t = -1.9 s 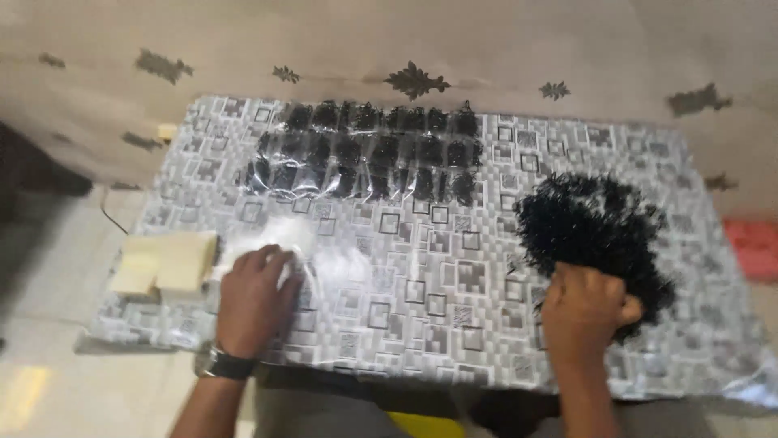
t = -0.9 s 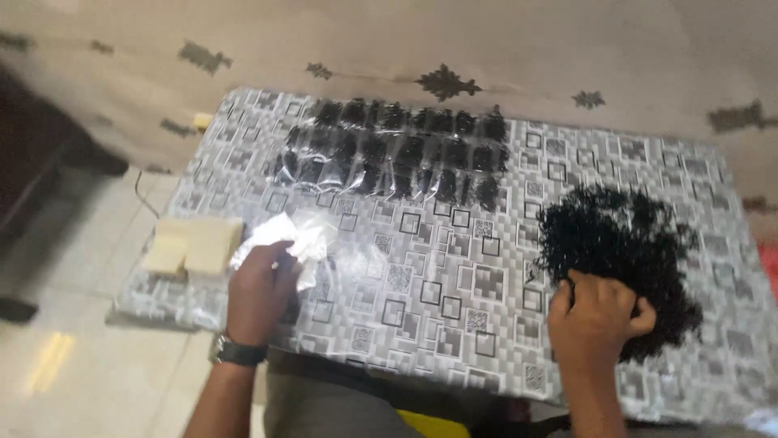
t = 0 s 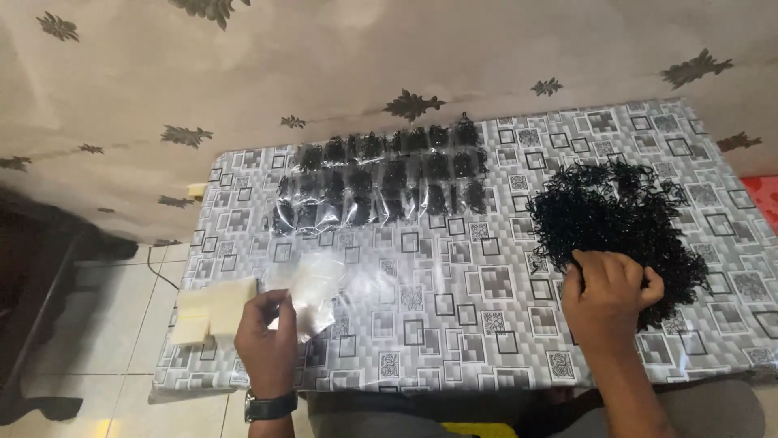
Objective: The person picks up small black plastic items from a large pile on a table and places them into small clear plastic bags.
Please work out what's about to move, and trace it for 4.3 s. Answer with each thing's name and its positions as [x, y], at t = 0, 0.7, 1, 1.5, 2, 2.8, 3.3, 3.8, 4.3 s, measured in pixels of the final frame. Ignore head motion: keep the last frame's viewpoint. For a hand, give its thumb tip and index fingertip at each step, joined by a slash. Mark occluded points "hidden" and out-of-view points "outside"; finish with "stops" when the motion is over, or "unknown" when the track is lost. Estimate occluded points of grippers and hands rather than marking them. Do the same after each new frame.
small clear plastic bag: [295, 302] [452, 275] [463, 269] [467, 268] [473, 275] [434, 266] [446, 267] stops
pinch of small black plastic loops: hidden hidden hidden hidden hidden hidden [518, 241] [482, 246] hidden
left hand: [287, 302]/[284, 296] [451, 276]/[445, 261] [451, 265]/[449, 264] [454, 264]/[459, 255] [464, 282]/[463, 248] [458, 275]/[440, 236] [465, 276]/[452, 235] stops
right hand: [578, 266]/[574, 260] [468, 282]/[466, 283] [485, 271]/[491, 269] [482, 276]/[478, 272] [484, 279]/[468, 271] [549, 257]/[560, 237] [521, 249]/[518, 240] [488, 251]/[481, 249] [515, 243]/[513, 239]

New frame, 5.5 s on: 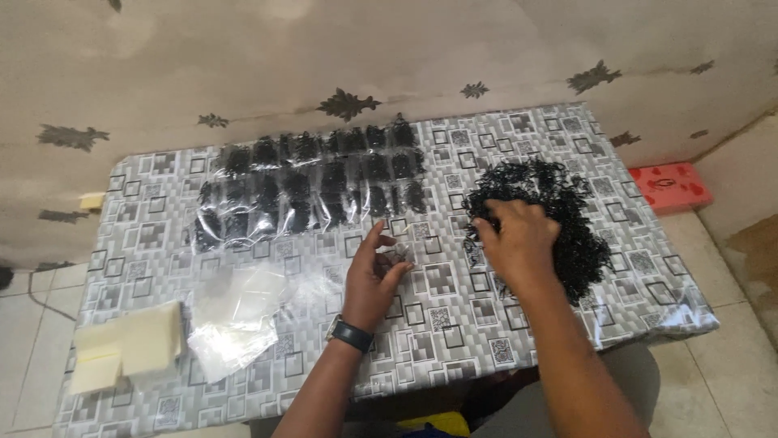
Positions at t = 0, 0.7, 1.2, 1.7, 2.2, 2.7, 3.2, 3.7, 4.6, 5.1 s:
pinch of small black plastic loops: hidden [485, 229] [431, 245] [418, 252] [414, 251] hidden hidden hidden hidden hidden
right hand: [480, 224]/[487, 206] [491, 232]/[491, 227] [445, 251]/[442, 248] [431, 245]/[425, 242] [428, 244]/[421, 240] [435, 252]/[426, 241] [490, 251]/[488, 237] [534, 232]/[532, 219] [557, 232]/[546, 223] [510, 222]/[506, 202]

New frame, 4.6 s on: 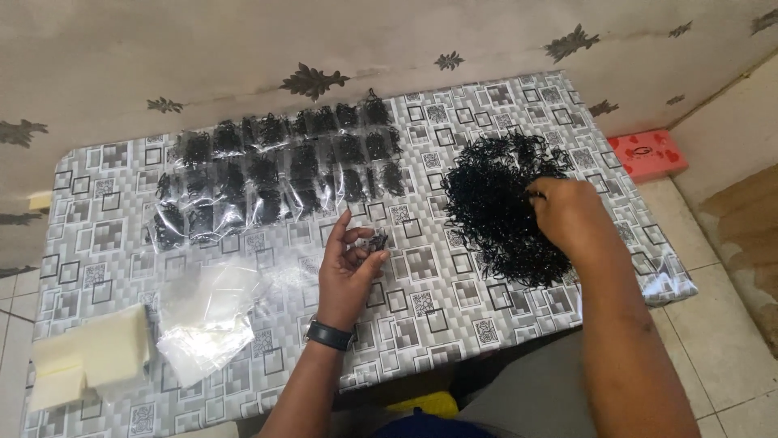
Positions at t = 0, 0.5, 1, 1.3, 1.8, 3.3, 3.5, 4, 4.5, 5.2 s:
small clear plastic bag: [367, 247] [367, 246] [368, 247] [366, 248] [370, 251] [381, 254] [380, 253] [383, 253] [389, 258] [385, 253]
pinch of small black plastic loops: hidden hidden hidden hidden hidden hidden hidden [453, 220] [408, 245] hidden
left hand: [385, 254]/[345, 214] [384, 255]/[346, 214] [383, 255]/[345, 215] [384, 256]/[344, 216] [386, 257]/[351, 216] [400, 266]/[364, 217] [399, 263]/[360, 215] [401, 264]/[364, 215] [408, 270]/[378, 219] [403, 266]/[370, 217]
right hand: [540, 210]/[528, 201] [491, 202]/[487, 180] [494, 200]/[491, 187] [459, 200]/[458, 191] [513, 207]/[512, 191] [439, 223]/[435, 214] [492, 226]/[494, 210] [457, 224]/[458, 215] [420, 238]/[412, 237] [418, 223]/[408, 219]

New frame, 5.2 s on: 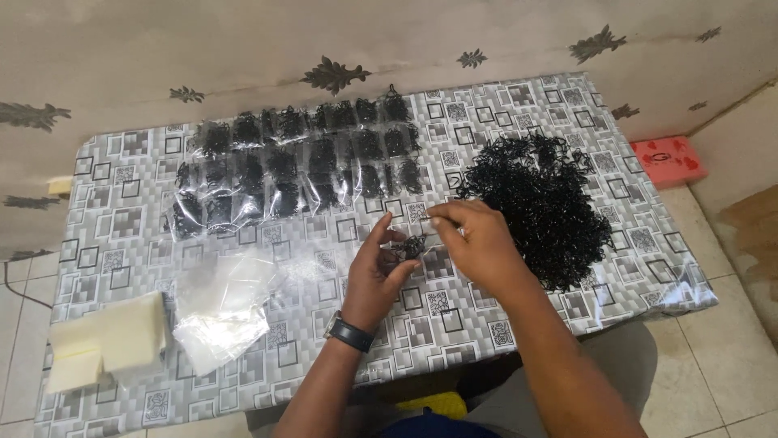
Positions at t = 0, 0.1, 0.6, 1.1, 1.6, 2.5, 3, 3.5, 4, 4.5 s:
small clear plastic bag: [402, 251] [403, 249] [402, 249] [411, 246] [420, 249] [421, 260] [422, 261] [417, 258] [406, 255] [409, 257]
pinch of small black plastic loops: hidden hidden hidden [458, 224] [439, 231] [435, 245] [438, 244] hidden hidden hidden
left hand: [420, 265]/[389, 214] [420, 263]/[386, 213] [420, 264]/[385, 214] [428, 260]/[404, 207] [434, 264]/[400, 209] [438, 276]/[402, 220] [441, 275]/[403, 219] [437, 273]/[399, 220] [418, 262]/[402, 230] [419, 268]/[408, 244]
right hand: [438, 222]/[428, 217] [460, 220]/[453, 215] [494, 227]/[499, 210] [466, 232]/[461, 221] [450, 225]/[444, 225] [444, 234]/[436, 239] [447, 229]/[437, 231] [457, 221]/[442, 214] [475, 265]/[469, 260] [443, 220]/[439, 192]

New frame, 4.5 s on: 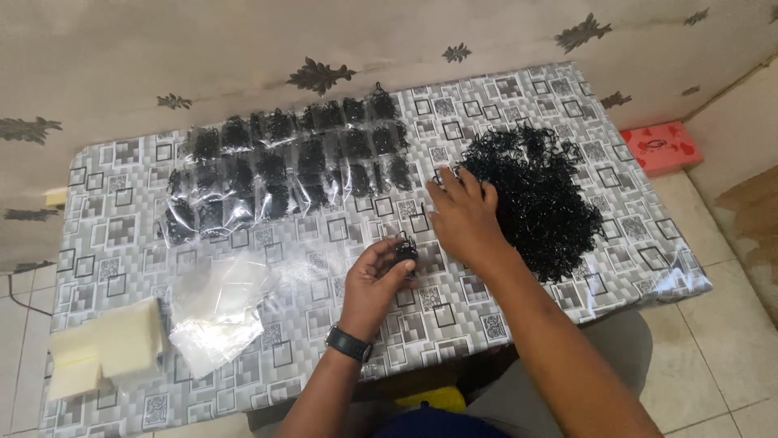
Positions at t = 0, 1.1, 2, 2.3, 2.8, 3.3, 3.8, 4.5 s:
small clear plastic bag: [401, 253] [402, 256] [288, 210] [236, 172] [244, 130] [254, 133] stops
left hand: [412, 264]/[400, 239] [408, 267]/[399, 243] [308, 217]/[292, 200] [245, 182]/[202, 156] [256, 138]/[217, 97] [304, 201]/[294, 179] [254, 331]/[235, 304] [226, 316]/[222, 303]
right hand: [435, 215]/[431, 186] [426, 235]/[430, 206] [427, 227]/[434, 209] [425, 226]/[433, 209] [426, 224]/[432, 208] [421, 224]/[427, 198] [435, 231]/[439, 206] [433, 230]/[440, 211]

